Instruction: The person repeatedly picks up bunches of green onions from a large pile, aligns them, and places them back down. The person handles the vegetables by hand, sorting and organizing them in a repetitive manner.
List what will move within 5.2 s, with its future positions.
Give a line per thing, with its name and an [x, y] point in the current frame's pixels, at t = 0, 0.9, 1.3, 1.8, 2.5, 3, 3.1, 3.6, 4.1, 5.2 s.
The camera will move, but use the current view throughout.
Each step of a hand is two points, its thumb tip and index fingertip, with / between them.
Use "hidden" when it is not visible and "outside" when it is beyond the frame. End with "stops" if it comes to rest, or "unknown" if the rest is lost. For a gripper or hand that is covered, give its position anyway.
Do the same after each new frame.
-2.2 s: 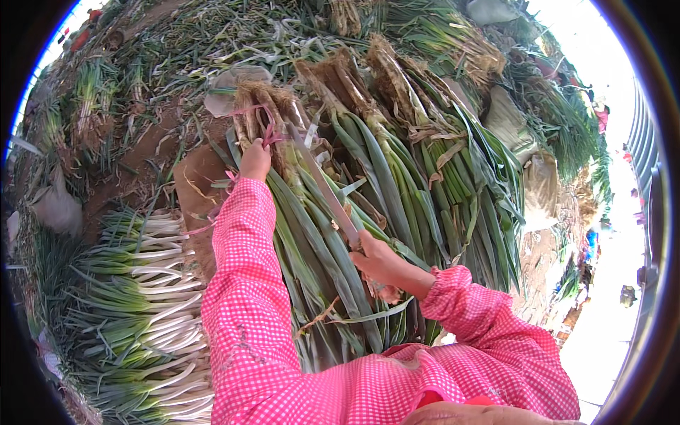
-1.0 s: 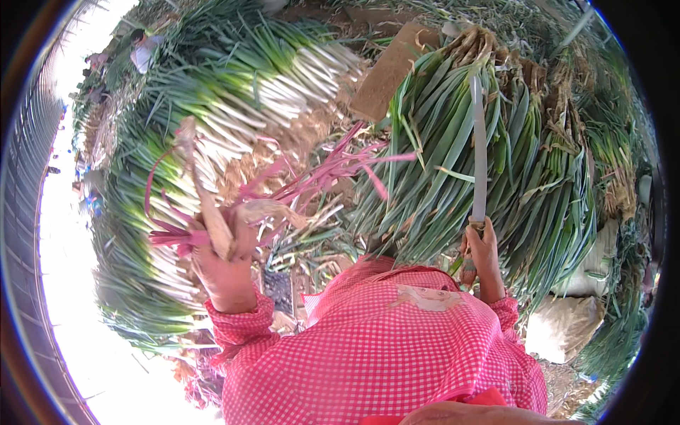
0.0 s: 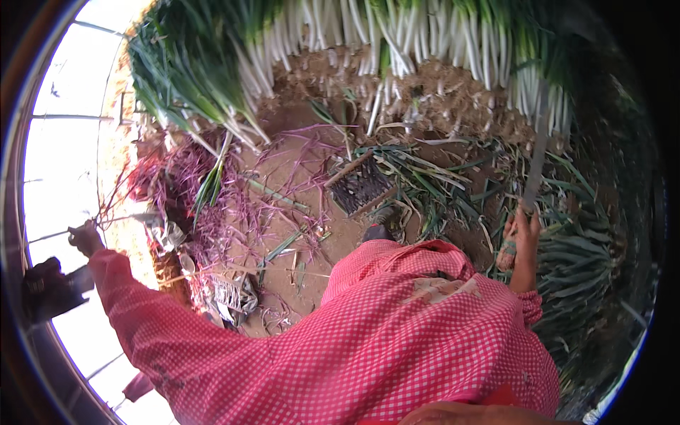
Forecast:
long knife: [533, 181] [570, 385] [601, 339] [611, 277] [619, 204] [602, 277] [607, 260] [604, 289] [618, 263] [603, 232]
bunch of green onions: [579, 260] [579, 260] [579, 260] [579, 260] [596, 220] [588, 219] [586, 214] [586, 221] [591, 223] [591, 223]
left hand: [82, 224]/[74, 230] [514, 202]/[512, 197] [586, 209]/[582, 203] [596, 207]/[593, 198] [592, 191]/[584, 194] [598, 211]/[600, 194] [596, 203]/[597, 190] [593, 204]/[590, 196] [612, 249]/[609, 247] [588, 236]/[584, 235]
right hand: [520, 208]/[519, 198] [559, 377]/[560, 377] [591, 333]/[591, 334] [601, 277]/[599, 279] [610, 204]/[609, 207] [596, 271]/[593, 272] [598, 253]/[596, 252] [595, 287]/[593, 287] [609, 265]/[607, 265] [593, 303]/[591, 304]

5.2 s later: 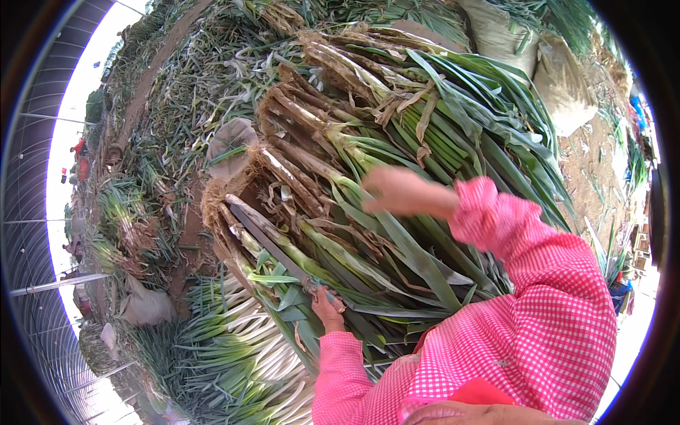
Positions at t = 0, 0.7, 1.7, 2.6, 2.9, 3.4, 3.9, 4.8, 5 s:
long knife: [278, 253] [279, 252] [280, 257] [280, 273] [295, 191] [359, 35] [392, 52] stops
bunch of green onions: [367, 165] [340, 185] [319, 232] stops
bunch of green onions: [446, 112] [446, 112] [447, 100] [473, 109] [452, 101] [467, 68] [450, 109] [467, 118] [468, 116]
left hand: [319, 287]/[324, 288] [315, 286]/[324, 289] [313, 286]/[320, 289] [325, 301]/[327, 301] [359, 217]/[346, 219] [392, 68]/[385, 71] [404, 89]/[394, 97] [417, 110]/[404, 110] [416, 108]/[405, 111]
right hand: [370, 202]/[366, 183] [317, 195]/[325, 180] [406, 160]/[404, 151] [412, 190]/[405, 176] [408, 81]/[401, 60] [457, 78]/[452, 72] [460, 75]/[465, 80] [464, 96]/[463, 92] [496, 105]/[490, 103]

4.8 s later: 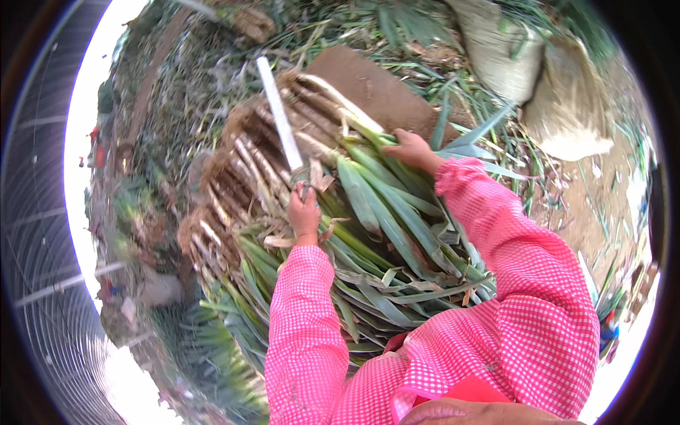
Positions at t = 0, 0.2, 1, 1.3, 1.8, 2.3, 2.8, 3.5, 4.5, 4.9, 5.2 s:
long knife: [283, 130] [287, 128] [335, 244] [387, 234] [490, 42] [487, 13] outside stops
red air gun with hose: hidden hidden hidden hidden hidden hidden hidden hidden [611, 69] [495, 119] [394, 107]
left hand: [311, 188]/[303, 184] [310, 186]/[305, 184] [403, 371]/[401, 361] [460, 374]/[450, 367] [551, 266]/[538, 253] [543, 291]/[530, 287] unknown
right hand: [388, 151]/[396, 138] [435, 159]/[436, 148] [461, 261]/[459, 252] [472, 350]/[461, 328] [561, 90]/[553, 80] [523, 80]/[527, 76] [521, 175]/[524, 165] [574, 195]/[576, 193] [568, 106]/[542, 73] [482, 141]/[472, 127] [410, 127]/[405, 116]

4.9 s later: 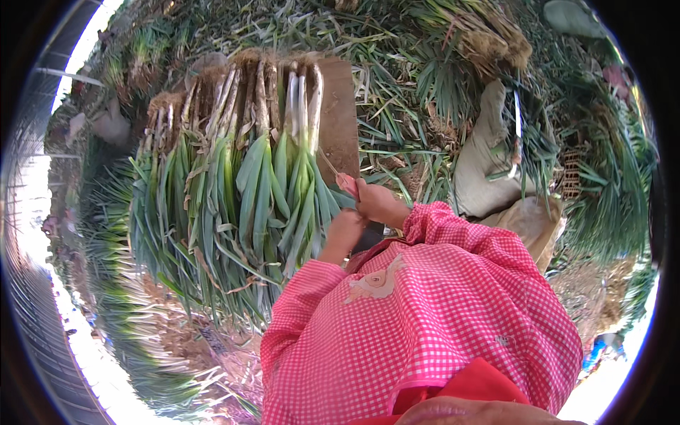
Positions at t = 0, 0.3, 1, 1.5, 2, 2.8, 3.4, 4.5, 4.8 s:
red air gun with hose: [346, 185] [304, 130] [329, 120] [332, 90] [332, 88] [337, 96] [353, 116] [307, 65] [326, 99]
bunch of green onions: [278, 170] [278, 170] [293, 164] [300, 160] [303, 161] [303, 165] [299, 157] [300, 154] [304, 152]
left hand: [364, 219]/[358, 210] [313, 177]/[301, 165] [314, 160]/[315, 165] [317, 150]/[323, 156] [346, 174]/[332, 178] [316, 160]/[313, 158] [315, 144]/[309, 150] [314, 154]/[315, 157] [305, 152]/[314, 155]
right hand: [357, 197]/[360, 184] [324, 151]/[329, 142] [361, 154]/[357, 136] [360, 125]/[355, 116] [353, 103]/[345, 99] [364, 119]/[361, 111] [380, 151]/[375, 137] [331, 98]/[332, 92] [351, 125]/[350, 118]

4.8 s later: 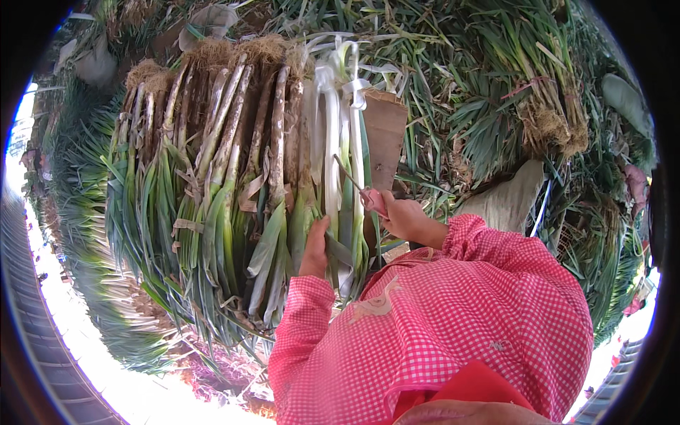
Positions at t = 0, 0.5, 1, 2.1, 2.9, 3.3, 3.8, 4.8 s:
red air gun with hose: [373, 201] [370, 188] [345, 186] [374, 199] [373, 151] [375, 144] [375, 116] [366, 173]
bunch of green onions: [317, 202] [318, 207] [316, 206] [326, 202] [332, 205] [331, 219] [326, 215] [328, 214]
left hand: [321, 217]/[329, 216] [347, 243]/[332, 241] [315, 218]/[296, 206] [327, 205]/[336, 206] [338, 223]/[338, 217] [346, 254]/[333, 253] [292, 203]/[278, 199] [308, 204]/[317, 204]
right hand: [384, 207]/[384, 192] [382, 193]/[377, 174] [357, 189]/[357, 181] [385, 208]/[388, 197] [385, 179]/[387, 169] [383, 158]/[387, 152] [378, 129]/[387, 130] [376, 199]/[377, 184]

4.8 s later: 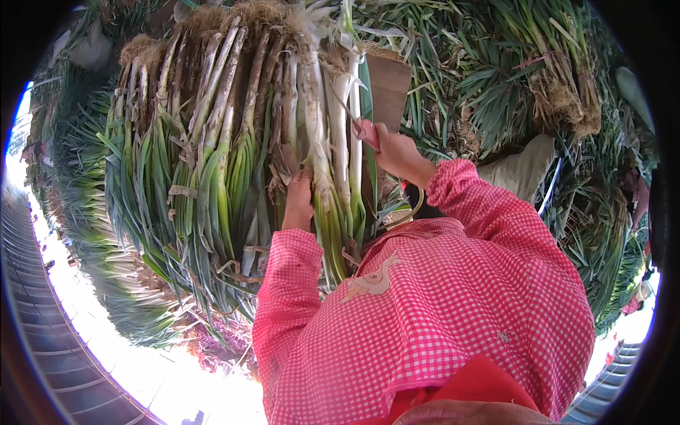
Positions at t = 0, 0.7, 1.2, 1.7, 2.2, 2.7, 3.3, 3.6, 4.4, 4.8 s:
red air gun with hose: [367, 132] [358, 143] [382, 113] [372, 170] [368, 131] [369, 118] [398, 190] [386, 131] [390, 169] [371, 132]
bunch of green onions: [327, 175] [329, 162] [324, 174] [327, 166] [346, 180] [334, 162] [338, 171] [342, 172] [340, 168] [340, 165]
left hand: [306, 165]/[316, 165] [335, 175]/[316, 165] [324, 173]/[329, 176] [314, 159]/[323, 159] [344, 209]/[336, 211] [266, 140]/[252, 136] [350, 180]/[333, 165] [337, 186]/[335, 174] [340, 181]/[337, 180] [337, 182]/[333, 179]
right hand: [377, 160]/[378, 143] [371, 155]/[373, 139] [390, 130]/[393, 113] [386, 182]/[386, 166] [379, 133]/[378, 117] [378, 143]/[380, 124] [411, 207]/[410, 188] [397, 156]/[394, 150] [401, 201]/[403, 182] [386, 152]/[388, 139]

